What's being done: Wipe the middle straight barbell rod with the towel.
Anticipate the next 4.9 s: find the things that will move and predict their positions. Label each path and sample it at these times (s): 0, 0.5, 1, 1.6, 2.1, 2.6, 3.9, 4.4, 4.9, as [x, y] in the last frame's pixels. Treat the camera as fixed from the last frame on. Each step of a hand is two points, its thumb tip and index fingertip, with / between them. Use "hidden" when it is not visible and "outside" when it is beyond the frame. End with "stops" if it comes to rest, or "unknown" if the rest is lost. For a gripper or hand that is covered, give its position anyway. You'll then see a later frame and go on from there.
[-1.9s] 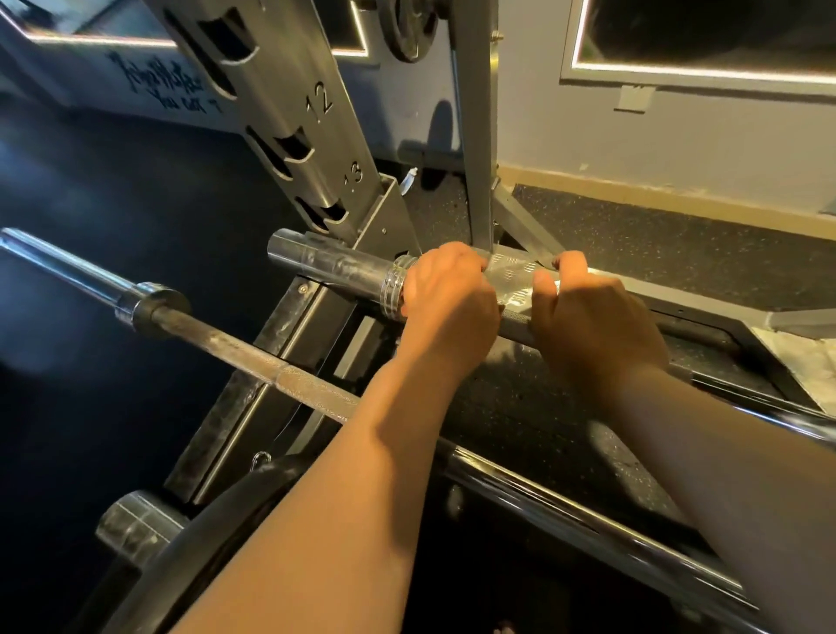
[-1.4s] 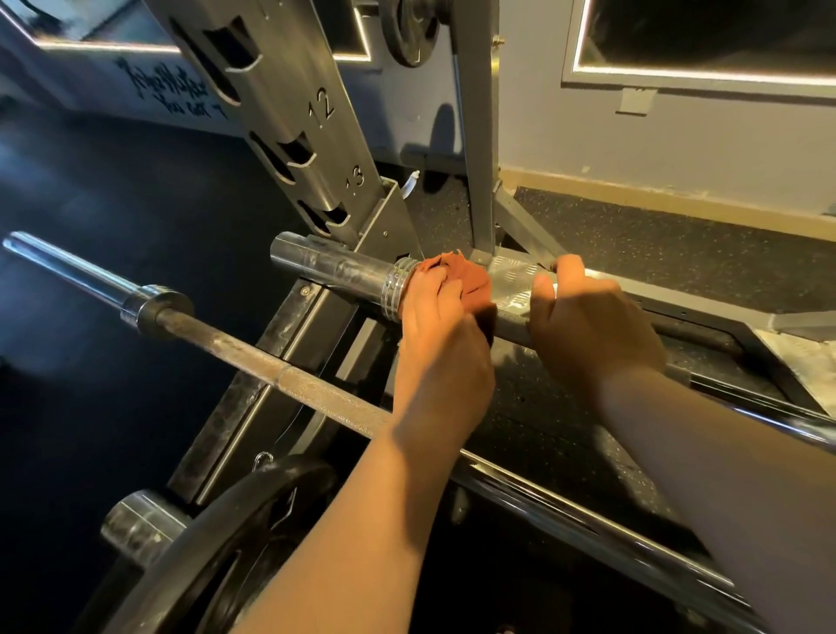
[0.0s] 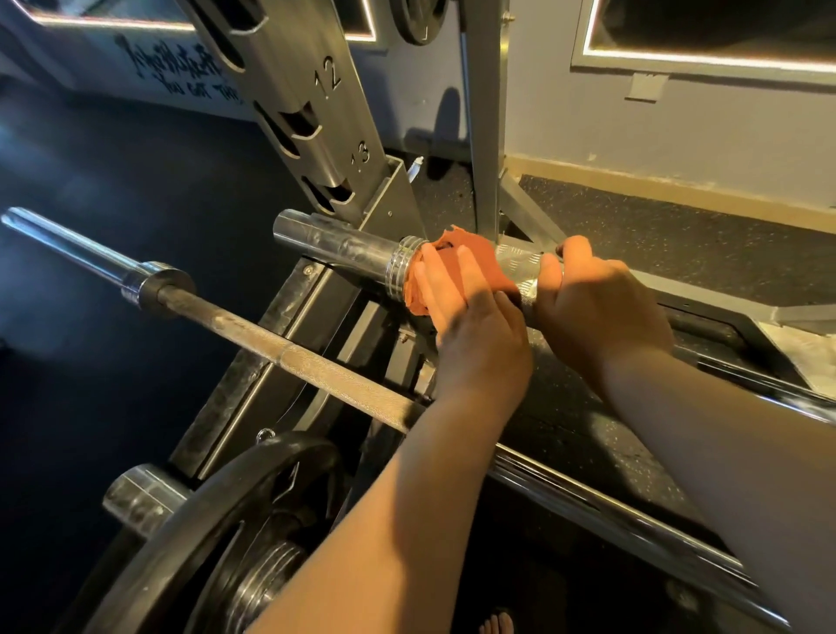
orange-red towel: [460, 268] [473, 276] [503, 278] [492, 274] [478, 274] [419, 230] [381, 236] [302, 215] [320, 228]
left hand: [504, 297]/[496, 290] [487, 292]/[512, 273] [532, 298]/[543, 276] [494, 288]/[494, 251] [472, 283]/[475, 259] [407, 260]/[403, 204] [367, 240]/[380, 224] [287, 216]/[292, 198] [320, 242]/[309, 194]
right hand: [547, 271]/[563, 287] [549, 286]/[572, 284] [558, 269]/[570, 280] [571, 254]/[570, 269] [559, 266]/[558, 275] [556, 267]/[565, 275] [466, 254]/[487, 241] [378, 204]/[386, 218] [404, 235]/[397, 210]

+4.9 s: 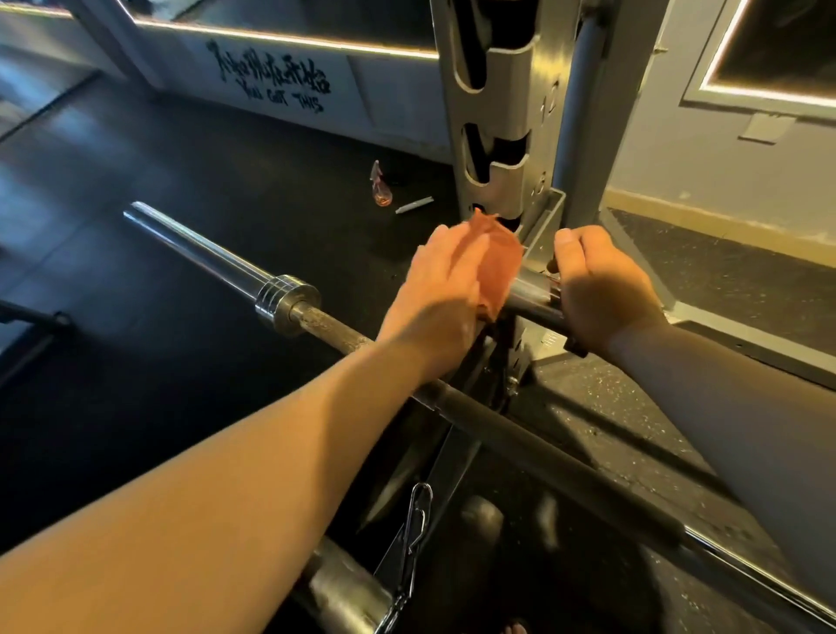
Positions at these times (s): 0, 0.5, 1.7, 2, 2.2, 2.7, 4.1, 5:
orange-red towel: [490, 261] [471, 253] [487, 269] [494, 264] [502, 268] [549, 283] [544, 273] hidden
left hand: [490, 278]/[481, 224] [476, 252]/[462, 215] [497, 291]/[492, 242] [501, 282]/[491, 236] [499, 291]/[492, 239] [542, 308]/[553, 266] [568, 339]/[565, 286] unknown
right hand: [575, 277]/[571, 249] [583, 266]/[582, 265] [570, 278]/[564, 281] [603, 263]/[597, 254] [582, 267]/[567, 268] [612, 245]/[616, 230] [603, 220]/[596, 236] unknown

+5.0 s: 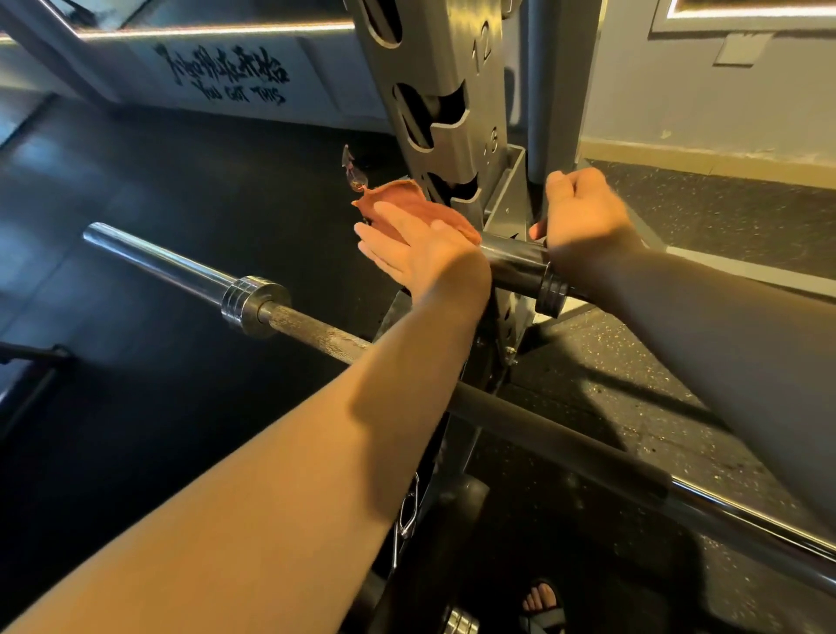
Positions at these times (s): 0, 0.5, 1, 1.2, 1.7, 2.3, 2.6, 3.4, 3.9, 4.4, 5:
orange-red towel: hidden hidden [478, 232] [528, 239] [538, 263] [597, 212] [633, 280] [604, 408] [630, 478] outside hidden

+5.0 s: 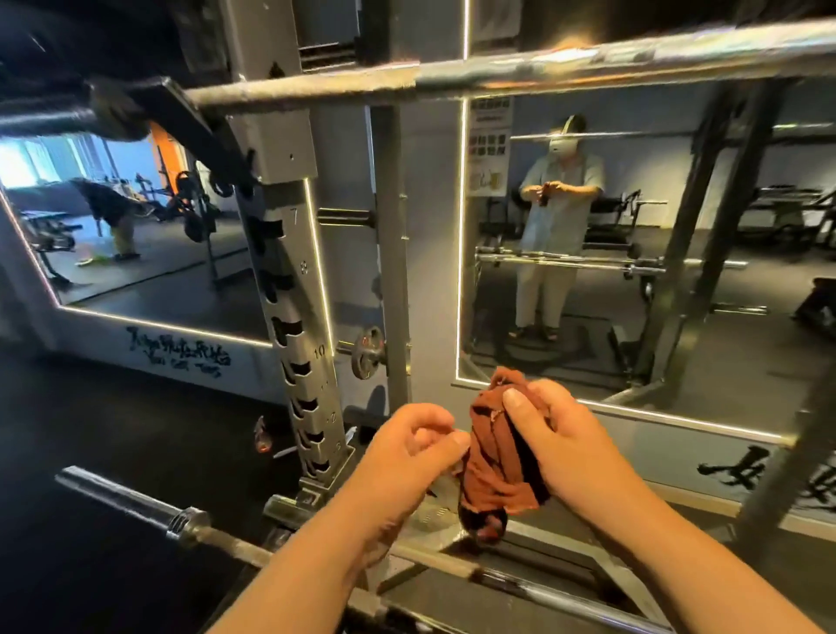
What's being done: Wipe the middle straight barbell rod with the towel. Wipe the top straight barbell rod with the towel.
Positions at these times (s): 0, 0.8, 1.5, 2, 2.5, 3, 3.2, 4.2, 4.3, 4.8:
orange-red towel: [500, 451] [554, 325] [540, 300] [589, 288] [578, 294] [630, 274] [603, 306] [592, 256] [569, 250] [511, 78]
left hand: [467, 439]/[456, 419] [530, 276]/[538, 248] [578, 179]/[593, 202] unknown
right hand: [504, 390]/[496, 402] [632, 166]/[610, 180] [635, 298]/[620, 311] [571, 363]/[544, 377] [815, 139]/[761, 167] outside [789, 270]/[756, 277] [582, 195]/[554, 181] [570, 155]/[550, 155] outside

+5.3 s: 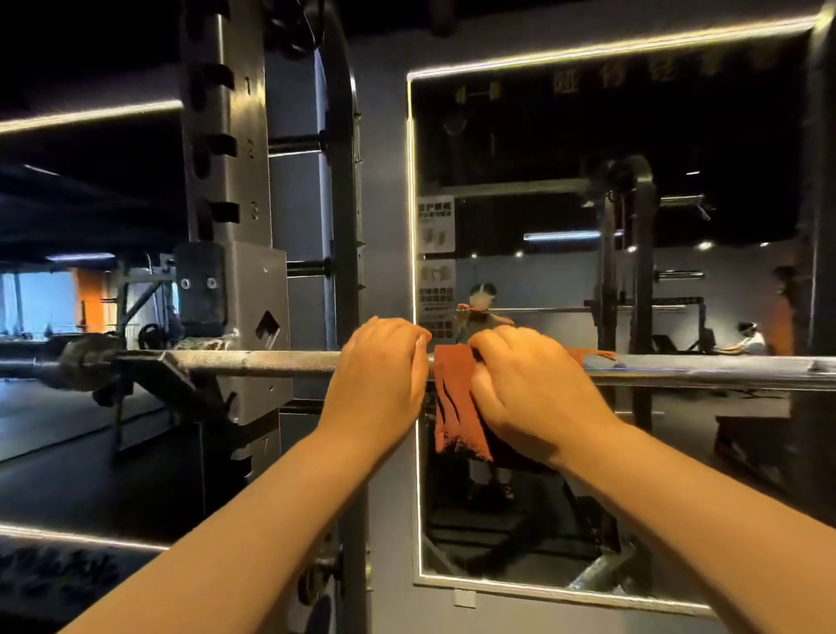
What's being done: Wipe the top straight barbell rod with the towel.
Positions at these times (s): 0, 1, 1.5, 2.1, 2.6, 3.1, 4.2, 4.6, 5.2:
orange-red towel: [483, 399] [469, 387] [475, 380] [479, 375] [484, 369] [485, 390] [499, 385] [540, 389] [556, 385]
left hand: [425, 339]/[430, 347] [402, 341]/[402, 370] [401, 340]/[406, 370] [415, 340]/[413, 363] [414, 344]/[410, 367] [414, 340]/[407, 368] [414, 343]/[406, 370] [415, 335]/[410, 364] [432, 341]/[428, 365]
right hand: [462, 359]/[470, 351] [444, 373]/[455, 349] [436, 374]/[452, 351] [432, 353]/[447, 353] [440, 350]/[457, 370] [437, 340]/[450, 350] [445, 369]/[451, 336] [490, 344]/[507, 356] [516, 334]/[521, 332]

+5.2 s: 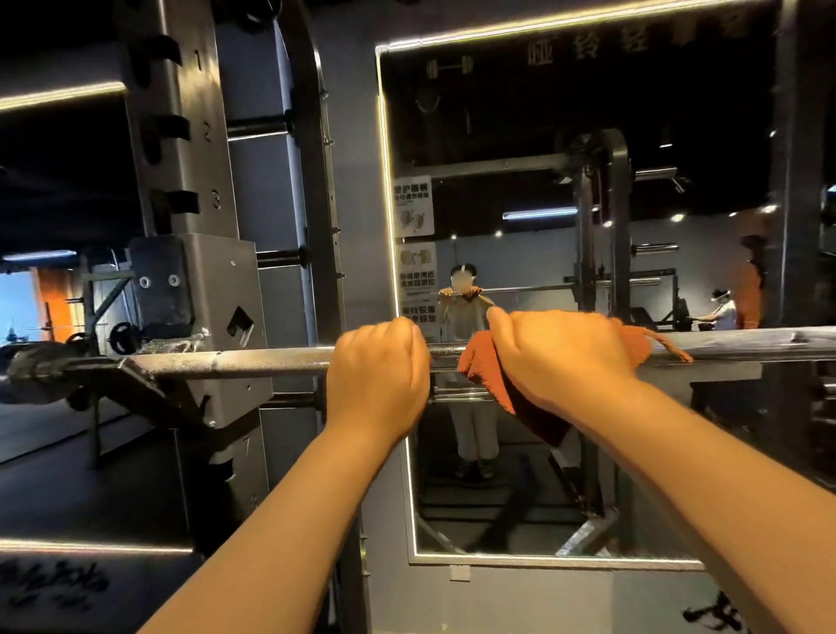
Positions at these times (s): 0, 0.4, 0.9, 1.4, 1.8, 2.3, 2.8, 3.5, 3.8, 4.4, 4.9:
orange-red towel: [542, 369] [580, 373] [601, 356] [565, 369] [589, 368] [584, 369] [576, 367] [645, 360] [593, 357] [665, 364] [673, 366]
left hand: [413, 330]/[411, 356] [413, 329]/[410, 355] [463, 325]/[456, 351] [461, 329]/[455, 354] [462, 328]/[456, 355] [460, 326]/[454, 355] [461, 328]/[455, 355] [459, 326]/[453, 355] [500, 322]/[493, 351] [497, 328]/[484, 355] [498, 331]/[489, 356]
right hand: [500, 319]/[505, 316] [534, 340]/[548, 342] [559, 320]/[564, 331] [519, 336]/[529, 327] [562, 365]/[560, 329] [545, 379]/[562, 334] [550, 363]/[550, 333] [593, 316]/[613, 337] [551, 368]/[542, 346] [602, 325]/[585, 327] [613, 318]/[622, 340]

